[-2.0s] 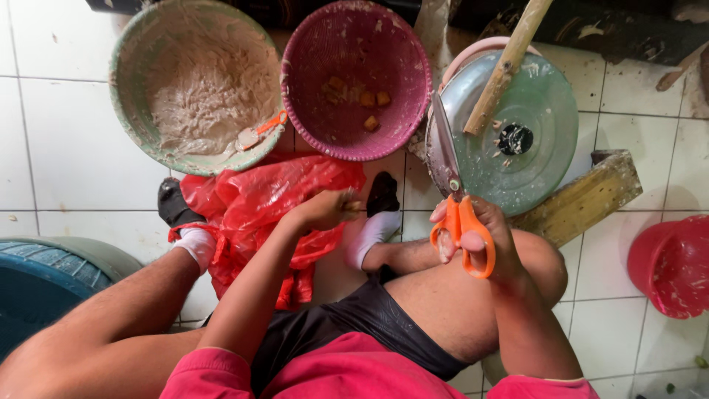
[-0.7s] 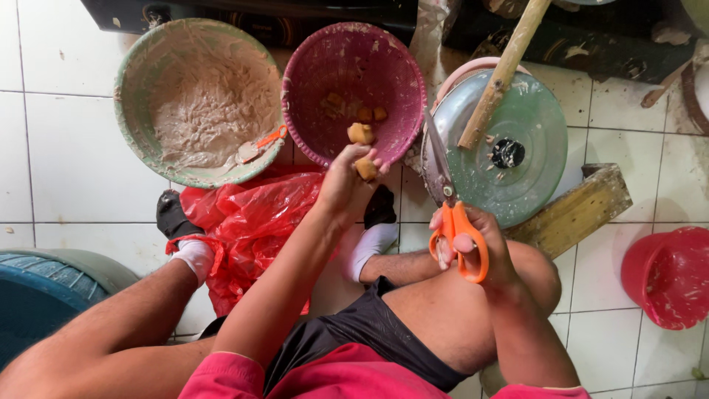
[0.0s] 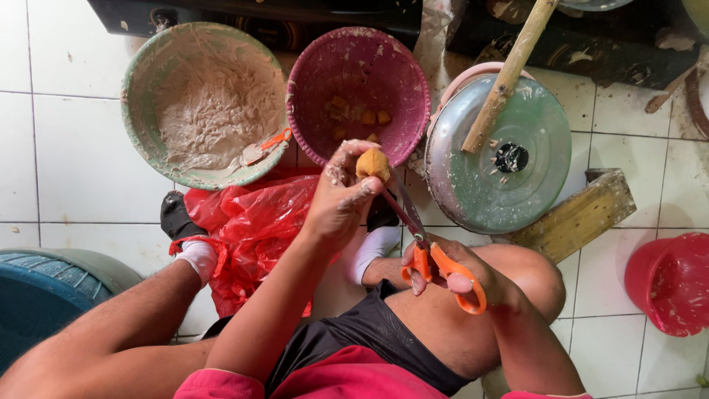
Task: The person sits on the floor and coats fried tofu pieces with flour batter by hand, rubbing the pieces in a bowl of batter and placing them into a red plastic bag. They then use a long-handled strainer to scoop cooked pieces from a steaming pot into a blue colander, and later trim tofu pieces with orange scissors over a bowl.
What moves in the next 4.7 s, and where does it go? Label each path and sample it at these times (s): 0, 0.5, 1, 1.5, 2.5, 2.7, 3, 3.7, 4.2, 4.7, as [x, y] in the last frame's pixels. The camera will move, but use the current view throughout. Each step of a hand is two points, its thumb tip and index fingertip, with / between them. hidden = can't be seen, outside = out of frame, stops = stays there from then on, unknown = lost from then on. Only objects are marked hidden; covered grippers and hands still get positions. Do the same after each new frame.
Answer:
orange-handled scissors: [421, 241] [421, 236] [461, 198] [448, 197] [425, 211] [408, 237] [413, 238] [421, 214] [428, 218] [471, 192]
fried tofu piece: [372, 165] [393, 192] [368, 142] stops
fried tofu piece: hidden hidden hidden hidden hidden [346, 153] [378, 178] [368, 136] [366, 105] [366, 105]
fried tofu piece: hidden hidden hidden hidden hidden hidden hidden [358, 170] [403, 170] [441, 207]
left hand: [378, 181]/[374, 148] [395, 196]/[383, 150] [380, 178]/[381, 174] [326, 221]/[326, 207] [363, 168]/[363, 182] [324, 128]/[349, 141] [357, 158]/[379, 163] [352, 133]/[366, 124] [402, 175]/[411, 167] [448, 210]/[448, 188]
right hand: [455, 283]/[408, 261] [453, 279]/[410, 254] [467, 244]/[447, 225] [455, 242]/[437, 223] [433, 251]/[419, 235] [440, 278]/[397, 260] [449, 282]/[401, 262] [452, 255]/[410, 246] [440, 262]/[417, 245] [447, 228]/[444, 215]

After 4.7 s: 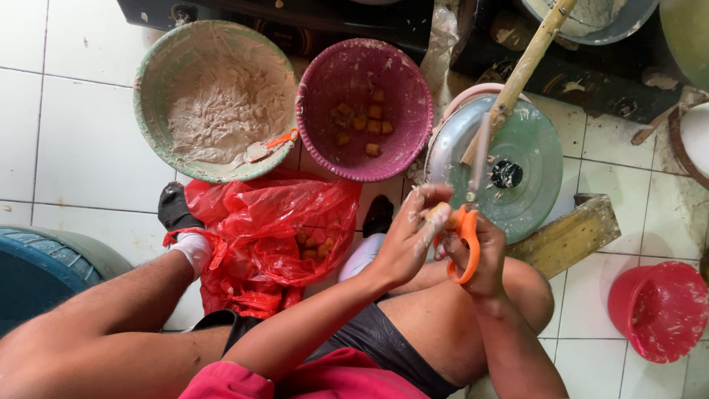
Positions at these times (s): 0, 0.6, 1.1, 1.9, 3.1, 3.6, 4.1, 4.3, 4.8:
orange-handled scissors: [470, 202] [426, 237] [462, 215] [449, 215] [434, 224] [420, 233] [461, 215] [454, 216] [449, 214]
fried tofu piece: [441, 214] [386, 156] [360, 125] stops
fried tofu piece: hidden hidden hidden hidden [359, 133] [345, 112] stops
fried tofu piece: hidden hidden hidden hidden [352, 159] [386, 159] [353, 156] stops
left hand: [447, 217]/[448, 197] [389, 168]/[387, 134] [357, 176]/[350, 161] [339, 246]/[339, 238] [350, 150]/[357, 141] [382, 165]/[384, 143] [360, 201]/[365, 193] [320, 243]/[318, 236] [319, 246]/[309, 241]
right hand: [445, 235]/[443, 222] [445, 270]/[408, 262] [473, 266]/[444, 242] [459, 261]/[437, 243] [451, 271]/[427, 255] [449, 275]/[406, 261] [468, 263]/[445, 243] [464, 262]/[439, 245] [455, 255]/[438, 243]

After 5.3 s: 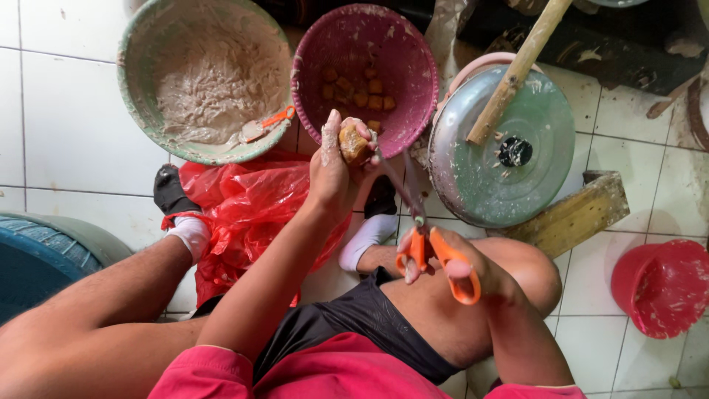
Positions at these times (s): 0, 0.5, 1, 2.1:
orange-handled scissors: [420, 224] [429, 209] [423, 213] [444, 205]
fried tofu piece: [353, 142] [385, 162] [369, 137] [333, 130]
left hand: [333, 116]/[361, 139] [360, 147]/[382, 167] [357, 137]/[370, 122] [310, 229]/[307, 208]
right hand: [459, 267]/[404, 251] [435, 255]/[423, 238] [451, 252]/[409, 243] [456, 248]/[433, 234]

